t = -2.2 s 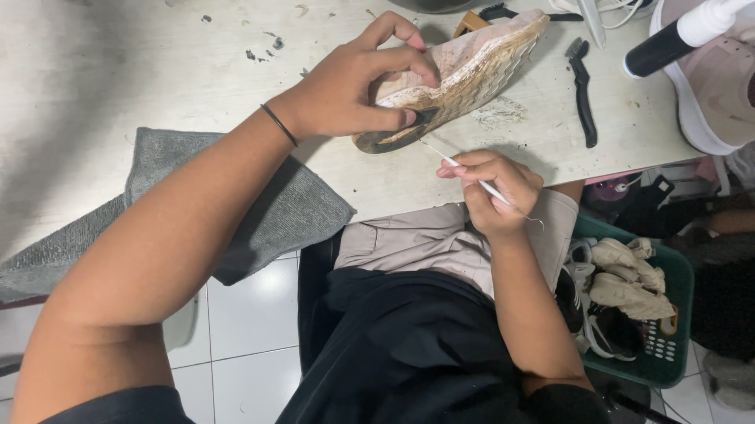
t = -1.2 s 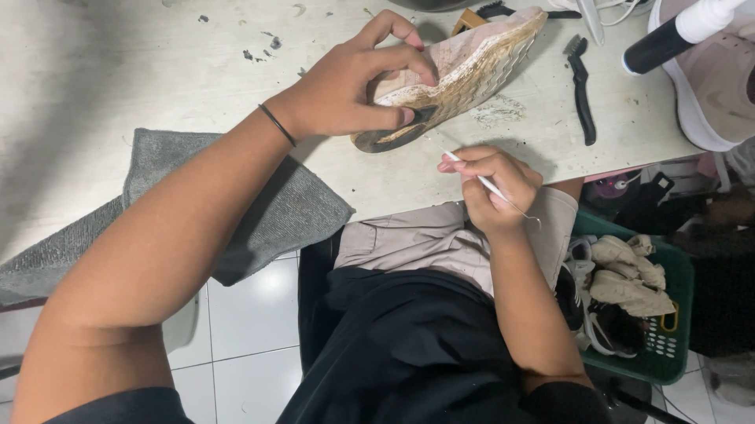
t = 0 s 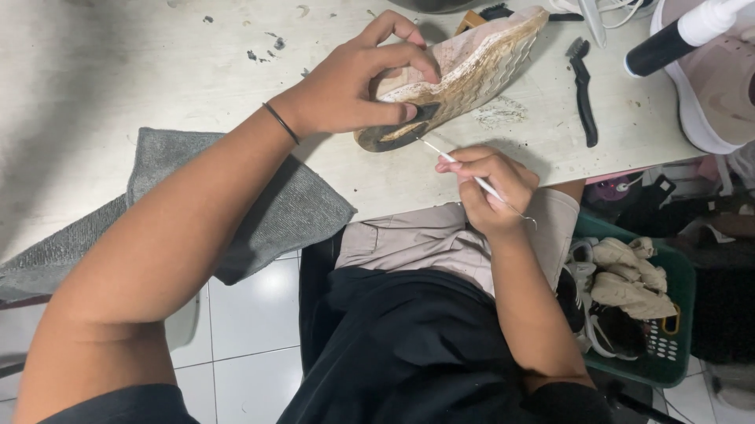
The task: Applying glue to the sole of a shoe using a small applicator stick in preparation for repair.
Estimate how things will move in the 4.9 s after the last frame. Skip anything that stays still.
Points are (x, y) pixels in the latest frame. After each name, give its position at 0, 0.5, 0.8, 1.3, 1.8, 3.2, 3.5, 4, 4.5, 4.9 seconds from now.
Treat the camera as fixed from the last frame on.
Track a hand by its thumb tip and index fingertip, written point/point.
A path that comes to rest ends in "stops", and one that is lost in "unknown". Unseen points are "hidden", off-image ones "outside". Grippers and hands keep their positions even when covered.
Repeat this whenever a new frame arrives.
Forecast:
thin white applicator stick with metal tips: (475, 179) (473, 178) (481, 174) (485, 175) (478, 178) (471, 186) (491, 171) (487, 178) (475, 185) (477, 187)

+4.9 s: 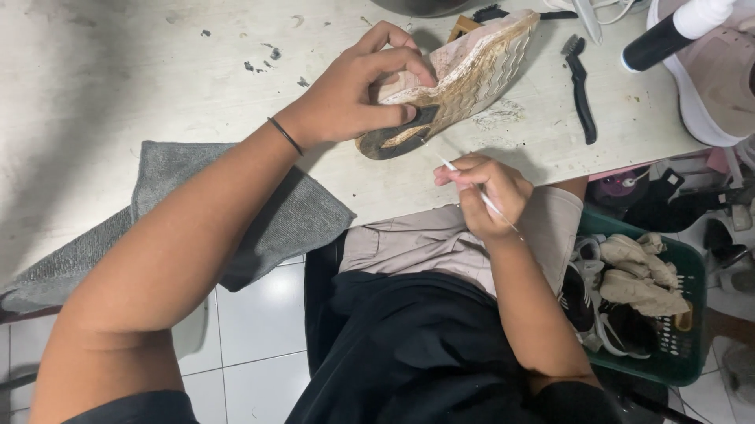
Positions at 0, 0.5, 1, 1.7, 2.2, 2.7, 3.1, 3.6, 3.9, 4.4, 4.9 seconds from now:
dirty pale pink sneaker with tan sole and black heel pad: (451, 86) (450, 84) (453, 84) (455, 84) (455, 84) (453, 84) (448, 86) (443, 101) (441, 107) (444, 88) (451, 81)
thin white applicator stick with metal tips: (474, 188) (470, 190) (477, 185) (473, 188) (481, 185) (475, 183) (471, 180) (486, 172) (481, 169) (486, 122) (487, 140)
left hand: (411, 111)/(431, 87) (413, 108)/(430, 85) (415, 108)/(433, 86) (417, 111)/(435, 87) (417, 108)/(436, 84) (413, 104)/(434, 80) (408, 97)/(429, 77) (400, 84)/(426, 82) (403, 68)/(428, 83) (387, 163)/(425, 39) (400, 139)/(414, 31)
right hand: (465, 174)/(454, 181) (463, 173)/(452, 180) (467, 171)/(460, 179) (465, 177)/(455, 181) (470, 172)/(463, 178) (462, 170)/(452, 170) (462, 170)/(450, 172) (478, 168)/(462, 166) (476, 170)/(476, 161) (485, 141)/(480, 114) (489, 144)/(482, 132)

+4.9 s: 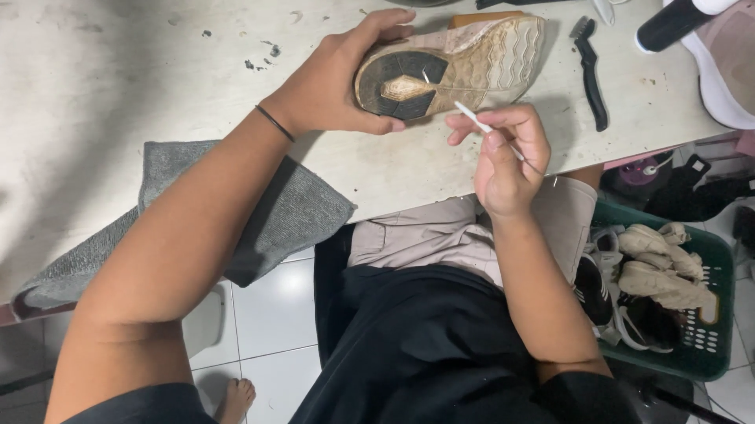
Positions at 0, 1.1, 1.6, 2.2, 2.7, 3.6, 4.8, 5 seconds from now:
dirty pale pink sneaker with tan sole and black heel pad: (451, 71) (457, 76) (463, 77) (461, 77) (461, 78) (454, 77) (461, 83) (461, 85)
thin white applicator stick with metal tips: (490, 131) (475, 138) (469, 133) (480, 133) (485, 139) (495, 150) (473, 170) (460, 172)
left hand: (401, 132)/(411, 21) (433, 143)/(436, 48) (436, 144)/(441, 50) (436, 145)/(441, 52) (435, 146)/(443, 53) (425, 143)/(432, 53) (428, 153)/(439, 57) (431, 157)/(439, 60)
right hand: (491, 134)/(484, 122) (477, 135)/(464, 134) (472, 131)/(457, 124) (487, 132)/(471, 125) (485, 137)/(473, 127) (505, 148)/(484, 145) (474, 172)/(459, 160) (455, 170)/(449, 152)

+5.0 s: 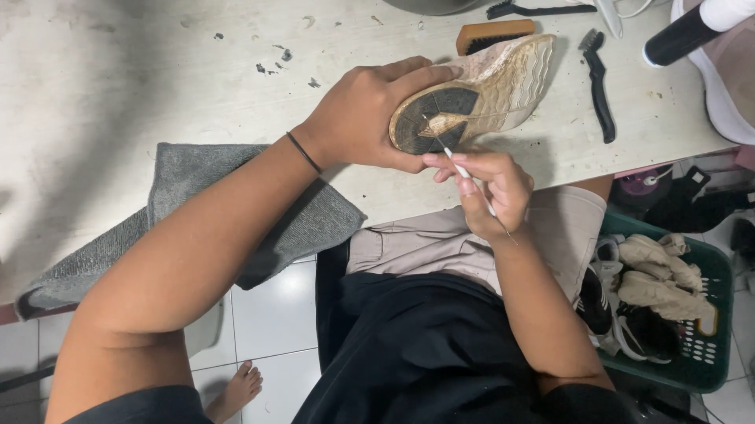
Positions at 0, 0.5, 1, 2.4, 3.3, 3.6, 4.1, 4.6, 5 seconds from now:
thin white applicator stick with metal tips: (470, 181) (475, 177) (476, 183) (469, 180) (477, 182) (474, 183) (469, 187) (456, 192) (518, 167)
right hand: (464, 178)/(459, 161) (469, 174)/(462, 158) (471, 176)/(461, 167) (462, 176)/(457, 161) (471, 178)/(465, 167) (468, 177)/(461, 168) (464, 181)/(456, 173) (450, 184)/(446, 177) (515, 156)/(511, 148)

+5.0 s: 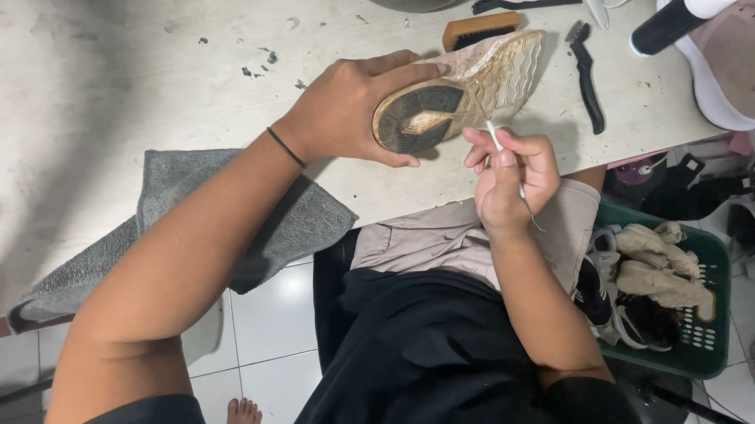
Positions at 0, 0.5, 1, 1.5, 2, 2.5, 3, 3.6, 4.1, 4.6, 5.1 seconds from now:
dirty pale pink sneaker with tan sole and black heel pad: (460, 90) (465, 53) (481, 44) (464, 109) (463, 118) stops
thin white applicator stick with metal tips: (507, 163) (509, 159) (513, 159) (503, 184) (487, 178) (489, 185) (484, 182) stops
left hand: (421, 168)/(440, 68) (418, 99)/(446, 83) (430, 81)/(454, 93) (402, 148)/(436, 73) (396, 159)/(443, 93) stops
right hand: (504, 151)/(499, 143) (507, 149)/(501, 143) (514, 152)/(509, 145) (507, 187)/(502, 171) (481, 172)/(476, 165) (482, 174)/(478, 178) (478, 175)/(475, 174) (488, 183)/(480, 183) (487, 183)/(479, 181) (482, 178)/(476, 182) (476, 182)/(471, 184)

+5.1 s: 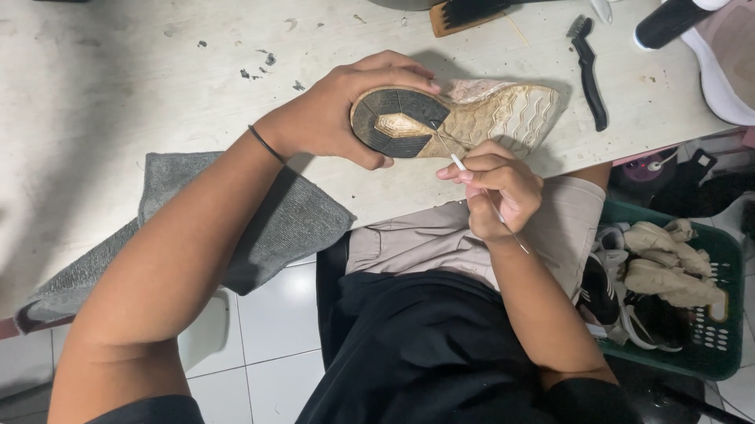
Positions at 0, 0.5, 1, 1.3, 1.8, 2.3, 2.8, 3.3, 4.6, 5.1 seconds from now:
thin white applicator stick with metal tips: (478, 187) (478, 185) (483, 188) (484, 187) (499, 184) (502, 185) (463, 205) (470, 211) stops
left hand: (386, 160)/(436, 93) (385, 162)/(436, 94) (384, 160)/(437, 94) (387, 162)/(438, 94) (388, 162)/(437, 94) (390, 173)/(435, 98) (424, 173)/(438, 96) (424, 176)/(447, 100) stops
right hand: (471, 182)/(467, 184) (474, 178)/(468, 183) (476, 177)/(471, 183) (481, 175)/(474, 182) (497, 172)/(488, 178) (497, 180)/(492, 182) (455, 202)/(448, 200) (467, 210)/(458, 212) (473, 208)/(471, 212) (469, 204)/(466, 208)

